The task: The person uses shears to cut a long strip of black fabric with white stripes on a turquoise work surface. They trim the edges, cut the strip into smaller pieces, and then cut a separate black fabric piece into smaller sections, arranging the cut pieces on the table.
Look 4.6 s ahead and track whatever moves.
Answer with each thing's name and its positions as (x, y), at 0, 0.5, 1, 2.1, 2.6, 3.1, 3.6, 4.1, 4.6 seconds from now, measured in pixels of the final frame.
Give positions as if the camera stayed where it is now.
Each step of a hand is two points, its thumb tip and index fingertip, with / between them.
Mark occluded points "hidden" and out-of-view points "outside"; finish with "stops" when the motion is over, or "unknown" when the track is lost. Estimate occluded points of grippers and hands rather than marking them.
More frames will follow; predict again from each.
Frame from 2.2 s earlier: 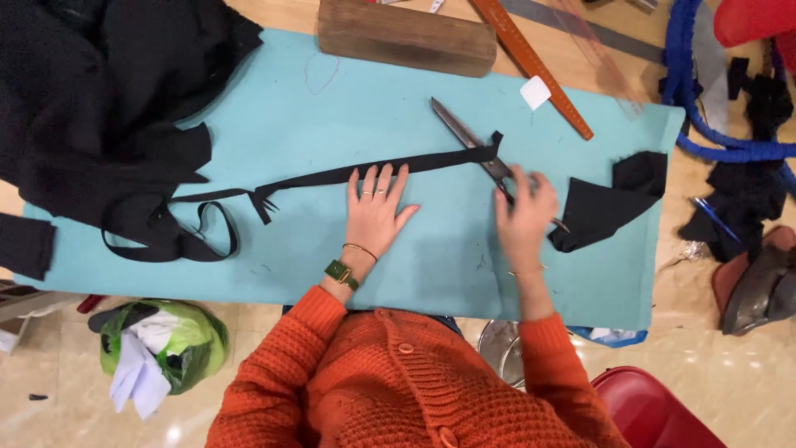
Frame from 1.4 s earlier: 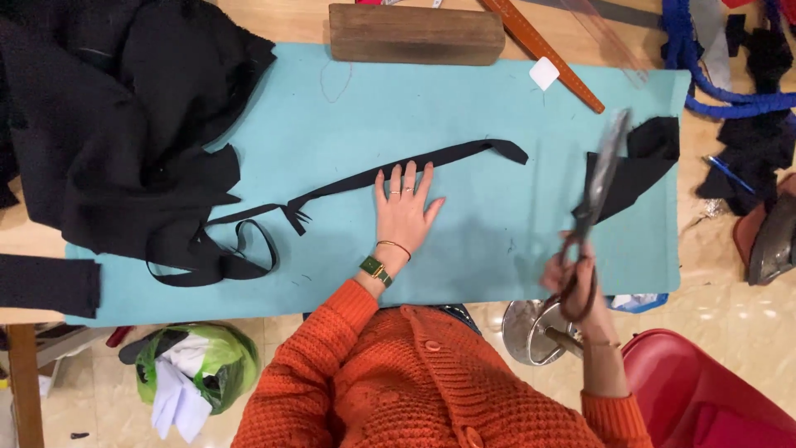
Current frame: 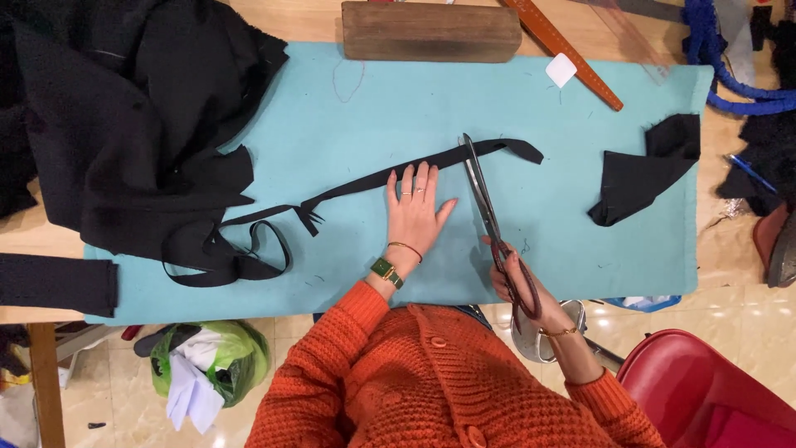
large tailor's shears: (495, 234) (510, 240) (474, 252) (387, 279) (377, 261) (409, 261) (542, 251) (589, 178) (583, 171)
straight black fabric strip: (413, 167) (411, 167) (404, 169) (406, 169) (408, 165) (411, 158) (411, 158) (420, 163) (38, 264)
tapered black fabric scrap: hidden hidden hidden hidden hidden (345, 188) (304, 86) (318, 77) (318, 77)
left hand: (456, 198)/(433, 167) (455, 199)/(432, 168) (390, 216)/(359, 180) (365, 222)/(343, 196) (349, 219)/(345, 208) (348, 209)/(333, 185) (319, 107)/(307, 95) (417, 174)/(407, 170) (81, 259)/(65, 240)
right hand: (511, 247)/(481, 246) (512, 253)/(490, 258) (481, 260)/(462, 270) (402, 296)/(378, 302) (380, 289)/(376, 291) (409, 291)/(407, 292) (527, 266)/(532, 264) (571, 212)/(603, 189) (570, 201)/(600, 173)

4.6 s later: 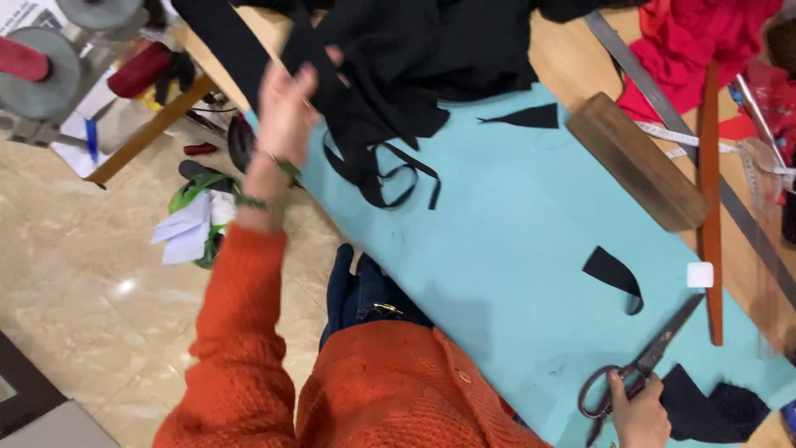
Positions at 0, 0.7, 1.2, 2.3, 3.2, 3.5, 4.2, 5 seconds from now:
large tailor's shears: (644, 361) (646, 356) (646, 356) (646, 356) (646, 356) (646, 356) (640, 359) (485, 256)
large black cloth: (417, 50) (404, 55) (406, 57) (437, 80) (458, 67) (440, 85) (439, 80) (428, 78)
left hand: (318, 72)/(319, 52) (400, 198)/(394, 177) (495, 302)/(506, 291) (448, 141)/(453, 141) (430, 102)/(452, 81) (417, 147)/(435, 136) (444, 169)/(453, 165) (432, 170)/(448, 171)
right hand: (612, 373)/(652, 377) (568, 307)/(603, 297) (493, 216)/(483, 195) (577, 299)/(578, 288) (667, 246)/(656, 229) (656, 294)/(689, 282) (591, 374)/(624, 378) (483, 279)/(463, 272)

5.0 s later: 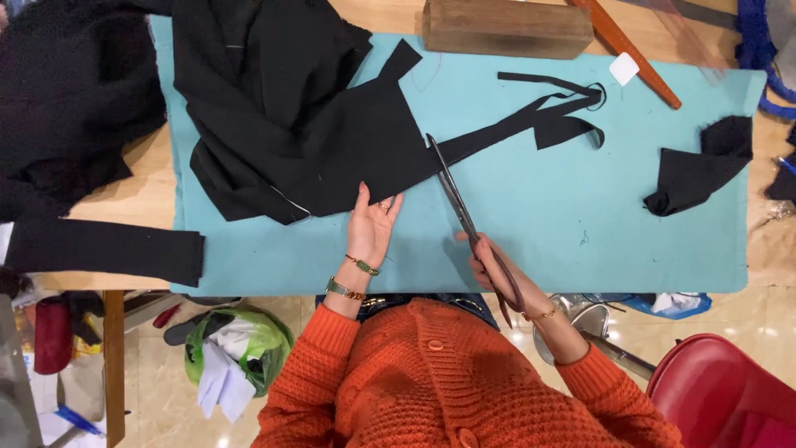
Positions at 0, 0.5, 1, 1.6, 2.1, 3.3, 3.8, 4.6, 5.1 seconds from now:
large tailor's shears: (469, 228) (507, 225) (627, 247) (762, 208) (739, 196) hidden hidden (747, 203) (766, 181)
curled black fabric offcut: (563, 131) (563, 131) (563, 131) (596, 117) (542, 137) (293, 336) (213, 298) hidden hidden
large black cloth: (286, 118) (308, 120) (308, 120) (308, 120) (308, 120) (308, 120) (308, 120) (308, 120) (359, 140)
ragged forked black fabric strip: hidden (521, 120) (537, 120) (546, 120) (524, 116) (289, 344) (207, 305) hidden hidden
left hand: (363, 186)/(375, 174) (387, 196)/(390, 183) (541, 155)/(523, 117) (561, 122)/(564, 110) (505, 145)/(512, 129) (283, 330)/(286, 332) (217, 295)/(208, 302) (446, 190)/(436, 161) (471, 172)/(438, 144)
right hand: (482, 237)/(461, 242) (505, 242)/(491, 251) (601, 269)/(596, 265) (724, 219)/(743, 222) (708, 214)/(734, 212) (463, 224)/(464, 197) (473, 235)/(476, 207) (681, 234)/(720, 223) (745, 218)/(770, 202)

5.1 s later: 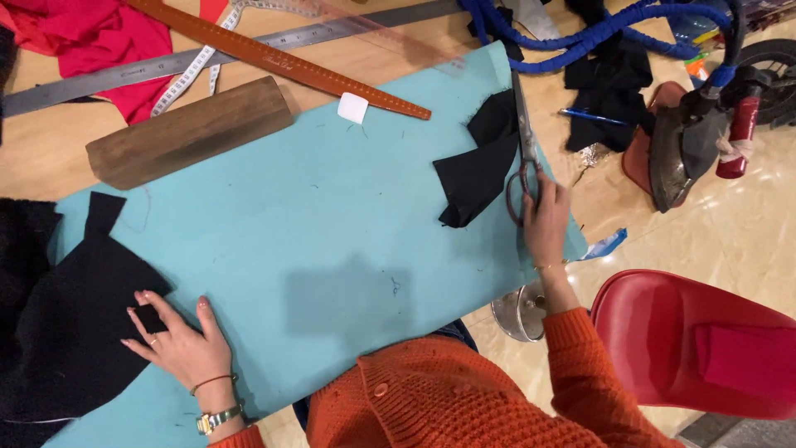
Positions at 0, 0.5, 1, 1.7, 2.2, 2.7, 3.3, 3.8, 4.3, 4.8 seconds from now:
large tailor's shears: (526, 156) (523, 114) stops
large black cloth: (62, 324) (20, 323) outside stops
black fabric panel with frayed edge: (479, 162) (476, 164) (411, 213) (341, 223) (350, 250) (355, 285) (421, 196) (413, 195) (422, 183) (338, 182)
left hand: (200, 299)/(143, 293) (67, 347)/outside (323, 270)/(282, 234) (287, 270)/(277, 262) (338, 296)/(338, 282) (265, 300)/(269, 296) (327, 284)/(291, 261) (398, 295)/(375, 287) (339, 236)/(332, 232) (158, 265)/(174, 263)
right hand: (529, 196)/(539, 174) (483, 153)/(486, 128) (444, 220)/(432, 213) (392, 217)/(384, 192) (368, 269)/(350, 274) (399, 252)/(382, 248) (485, 132)/(482, 128) (469, 164)/(487, 137) (489, 158)/(505, 125) (498, 124)/(518, 83)

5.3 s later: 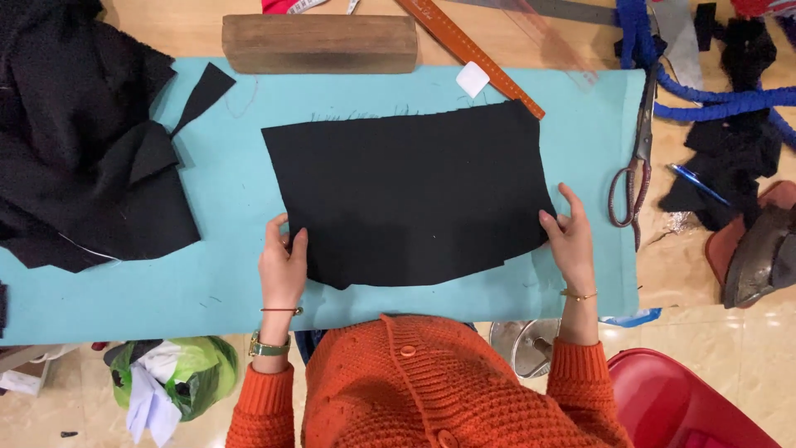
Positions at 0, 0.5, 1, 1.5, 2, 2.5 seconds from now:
large black cloth: (87, 149) (87, 149) (127, 169) (171, 183) (163, 190) (165, 193)
black fabric panel with frayed edge: (410, 197) (417, 185) (388, 187) (400, 178) stops
left hand: (300, 234)/(290, 219) (235, 227)/(208, 212) (239, 246)/(238, 234) (248, 269)/(227, 235) (221, 259)/(215, 251) (133, 187)/(137, 161)
right hand: (544, 213)/(561, 187) (473, 218)/(491, 186) (366, 253)/(374, 212) (312, 272)/(291, 221) (329, 261)/(316, 263) (337, 238)/(342, 212)

